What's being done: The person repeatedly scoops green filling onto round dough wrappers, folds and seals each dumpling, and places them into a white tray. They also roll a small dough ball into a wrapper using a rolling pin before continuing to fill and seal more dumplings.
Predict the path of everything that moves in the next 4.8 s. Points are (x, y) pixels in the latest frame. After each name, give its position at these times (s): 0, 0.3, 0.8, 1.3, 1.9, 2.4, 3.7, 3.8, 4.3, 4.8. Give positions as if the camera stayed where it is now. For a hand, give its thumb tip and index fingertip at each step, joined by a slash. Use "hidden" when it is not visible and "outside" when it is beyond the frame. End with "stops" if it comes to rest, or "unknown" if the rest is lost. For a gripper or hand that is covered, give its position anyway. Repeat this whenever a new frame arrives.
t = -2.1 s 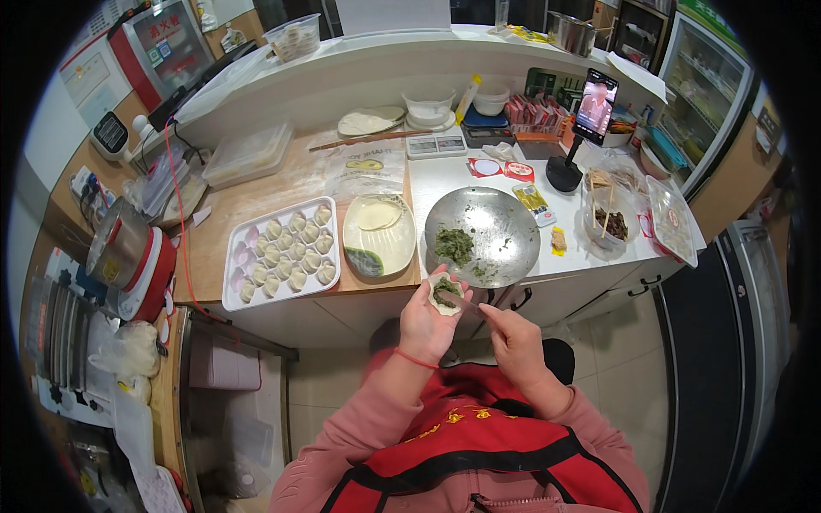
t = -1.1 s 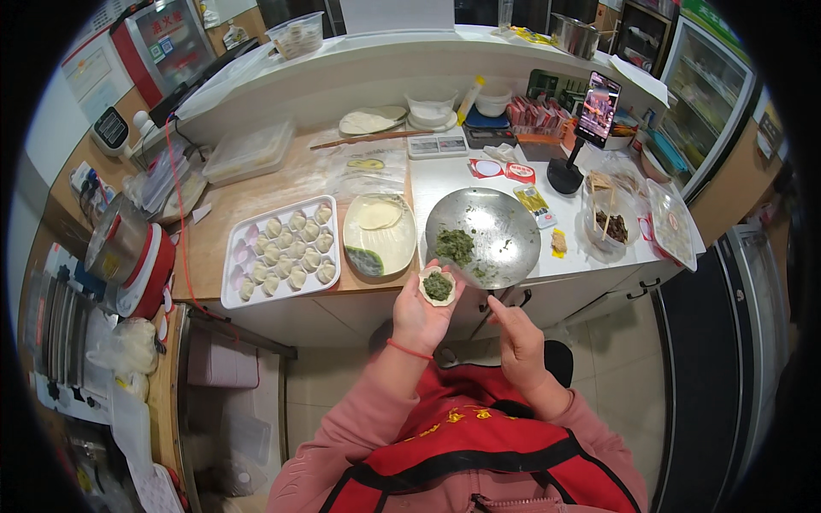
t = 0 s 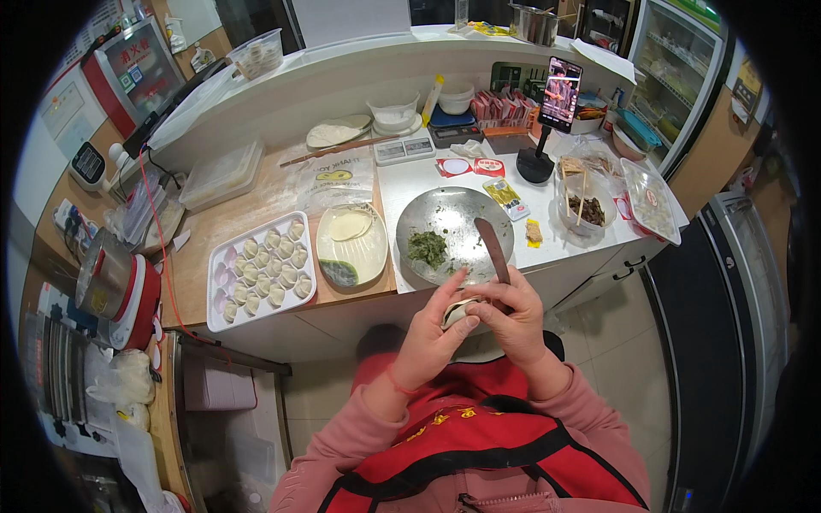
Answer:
flat metal filling spatula: (493, 250) (495, 247) (489, 245) (462, 244) (450, 270) (457, 250) (470, 264) (470, 266) (509, 252) (487, 275)
dumpling wrapper with green filling: (459, 313) (461, 320) (463, 320) (469, 322) (464, 322) (466, 313) (465, 345) (464, 345) (451, 305) (474, 299)
left hand: (475, 317)/(467, 275) (480, 330)/(468, 266) (473, 318)/(483, 277) (442, 304)/(471, 313) (441, 298)/(474, 309) (448, 290)/(477, 306) (454, 324)/(472, 322) (454, 323)/(472, 320) (472, 321)/(462, 298) (478, 327)/(479, 292)
right hand: (470, 307)/(471, 295) (474, 310)/(473, 304) (472, 312)/(469, 311) (452, 348)/(444, 281) (473, 315)/(447, 280) (474, 287)/(449, 280) (459, 328)/(443, 327) (460, 325)/(445, 325) (485, 299)/(480, 292) (473, 308)/(476, 298)

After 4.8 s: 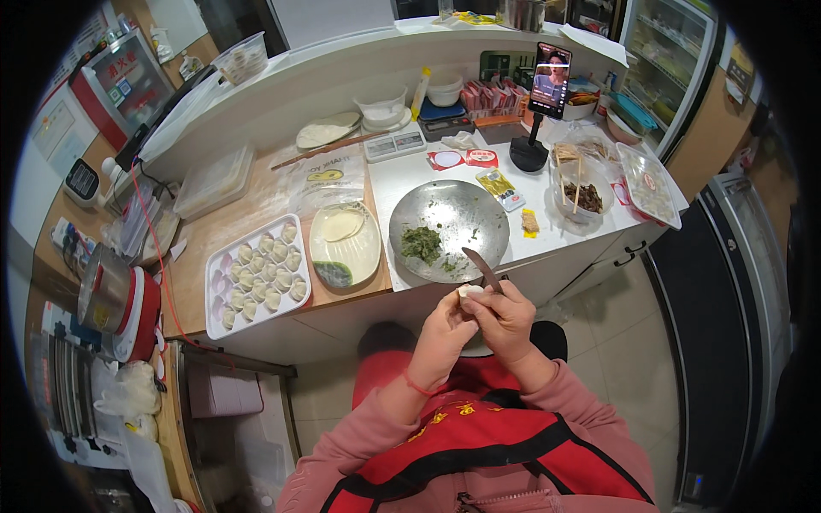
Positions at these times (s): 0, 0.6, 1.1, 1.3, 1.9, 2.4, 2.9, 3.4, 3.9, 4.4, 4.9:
flat metal filling spatula: (482, 269) (482, 284) (472, 255) (483, 254) (491, 254) (483, 271) (487, 257) (480, 260) (482, 261) (474, 266) (481, 266)
dumpling wrapper with green filling: (471, 294) (463, 296) (468, 315) (469, 317) (464, 308) (459, 298) (379, 287) (223, 289) stops
left hand: (476, 323)/(476, 287) (470, 312)/(469, 284) (475, 329)/(464, 276) (477, 333)/(470, 280) (476, 323)/(470, 286) (468, 317)/(469, 290) (400, 296)/(394, 270) (237, 295)/(231, 280) (239, 296)/(238, 283) (314, 244)/(309, 236) (338, 233)/(336, 233)
right hand: (469, 303)/(472, 293) (471, 310)/(472, 298) (476, 304)/(473, 299) (474, 308)/(473, 302) (475, 300)/(472, 292) (468, 308)/(470, 297) (482, 292)/(479, 279) (482, 292)/(477, 283) (484, 295)/(479, 286) (478, 298)/(473, 289) (486, 298)/(482, 289)

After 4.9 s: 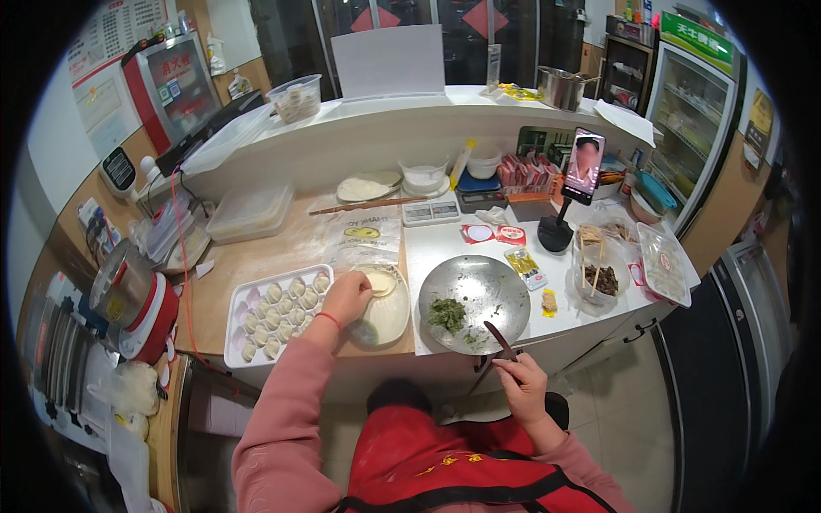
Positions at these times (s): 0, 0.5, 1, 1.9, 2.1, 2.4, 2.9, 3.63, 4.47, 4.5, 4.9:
flat metal filling spatula: (500, 340) (495, 331) (494, 312) (480, 318) (473, 312) (471, 318) (483, 291) (492, 305) (500, 295) (500, 295) (513, 286)
round dough wrapper: (377, 282) (366, 284) (479, 350) (443, 366) (437, 371) (434, 373) (437, 373) (437, 372) (439, 374) stops
left hand: (367, 290)/(365, 289) (356, 279)/(361, 272) (453, 354)/(461, 345) (443, 374)/(451, 346) (433, 365)/(441, 351) stops
right hand: (500, 370)/(498, 361) (492, 363)/(488, 356) (480, 352)/(477, 349) (513, 340)/(503, 324) (498, 328)/(486, 316) (497, 334)/(485, 321) (499, 331)/(486, 324) (516, 326)/(507, 309) (519, 319)/(511, 299) (520, 319)/(512, 299) (538, 306)/(527, 288)

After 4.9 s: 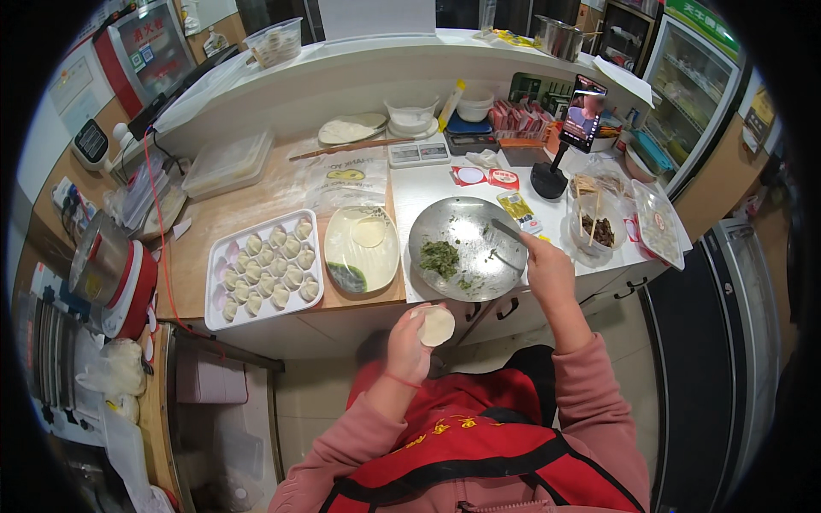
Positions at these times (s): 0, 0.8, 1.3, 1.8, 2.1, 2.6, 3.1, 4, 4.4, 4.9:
flat metal filling spatula: (508, 231) (512, 250) (540, 252) (548, 254) (495, 253) (467, 267) (459, 287) (496, 284) (462, 292) (457, 286)
round dough wrapper: (435, 326) (433, 324) (436, 325) (437, 326) (434, 318) (432, 309) (432, 306) (428, 313) (439, 311) (433, 307)
left hand: (420, 312)/(430, 304) (419, 310)/(430, 301) (421, 310)/(433, 302) (423, 310)/(434, 302) (418, 306)/(429, 296) (415, 297)/(429, 286) (413, 291)/(429, 281) (404, 298)/(421, 287) (414, 297)/(434, 287) (409, 294)/(429, 283)
right hand: (534, 253)/(522, 234) (542, 259)/(529, 247) (566, 269)/(555, 254) (572, 274)/(566, 260) (527, 266)/(518, 254) (492, 278)/(478, 269) (485, 296)/(473, 286) (518, 304)/(510, 290) (492, 306)/(486, 293) (491, 300)/(477, 289)

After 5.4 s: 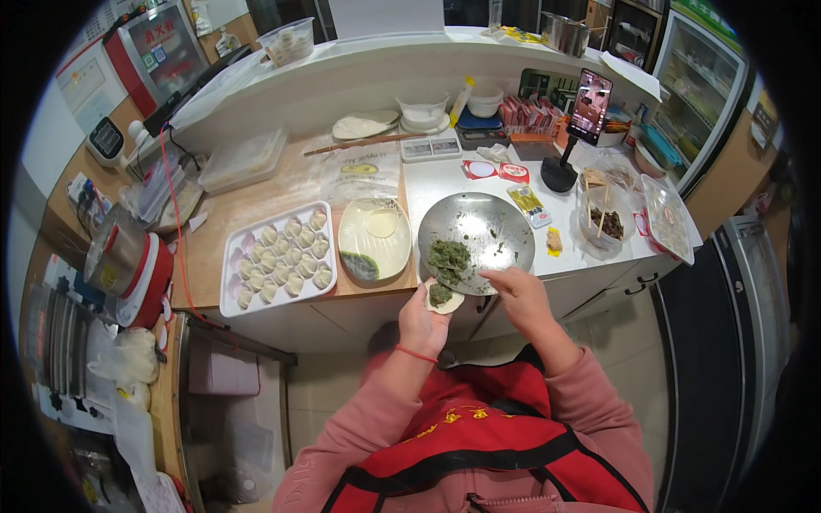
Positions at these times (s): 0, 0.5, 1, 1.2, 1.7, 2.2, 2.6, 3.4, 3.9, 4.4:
flat metal filling spatula: (464, 271) (456, 300) (467, 305) (466, 308) (457, 320) (480, 286) (498, 280) (501, 273) (516, 258) (517, 253)
round dough wrapper: (443, 296) (442, 298) (440, 303) (438, 305) (441, 305) (440, 308) (459, 316) (469, 325) (472, 325) (481, 322)
left hand: (420, 283)/(440, 273) (420, 286)/(440, 275) (414, 290)/(433, 279) (413, 290)/(433, 281) (415, 291)/(436, 284) (417, 290)/(439, 286) (444, 296)/(464, 296) (486, 337)/(492, 304) (489, 340)/(483, 273) (492, 323)/(507, 285)
right hand: (494, 283)/(483, 273) (493, 325)/(477, 311) (494, 328)/(484, 314) (492, 329)/(483, 315) (491, 344)/(471, 330) (513, 317)/(499, 305) (479, 324)/(480, 314) (479, 321)/(480, 309) (489, 318)/(489, 315) (491, 315)/(488, 314)

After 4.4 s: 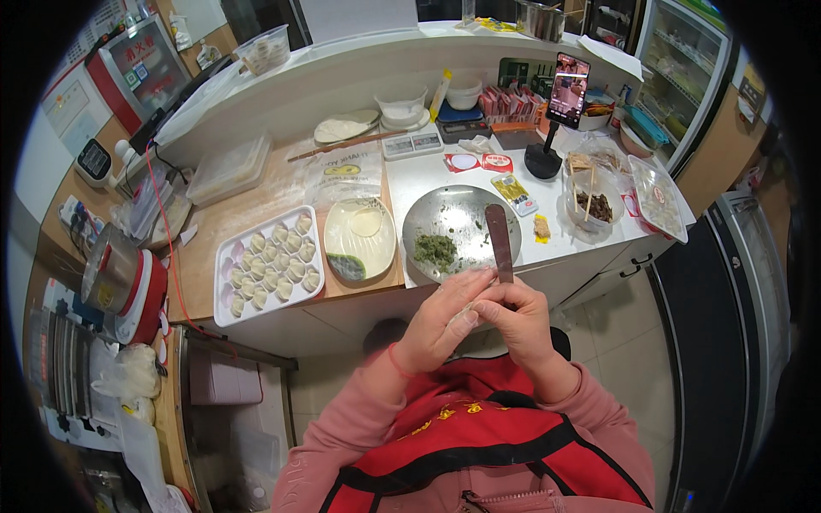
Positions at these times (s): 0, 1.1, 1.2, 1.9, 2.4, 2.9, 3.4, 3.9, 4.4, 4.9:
flat metal filling spatula: (499, 242) (458, 268) (460, 271) (465, 257) (468, 256) (475, 258) (507, 250) (481, 274) (497, 275) (497, 256)
round dough wrapper: (467, 314) (468, 314) (470, 314) (471, 314) (468, 328) (469, 339) (457, 301) (479, 295) (478, 299) (477, 312)
left hand: (478, 315)/(491, 275) (447, 294)/(474, 296) (448, 294)/(475, 297) (463, 292)/(479, 303) (457, 307)/(475, 308) (455, 315)/(474, 306) (476, 320)/(465, 296) (482, 322)/(481, 293) (479, 315)/(482, 292) (485, 328)/(481, 284)
right hand: (478, 307)/(474, 306) (475, 307)/(453, 272) (476, 307)/(454, 274) (475, 288)/(453, 294) (465, 308)/(449, 313) (463, 320)/(448, 318) (487, 295)/(483, 290) (478, 305)/(478, 295) (483, 307)/(483, 296) (491, 300)/(486, 293)

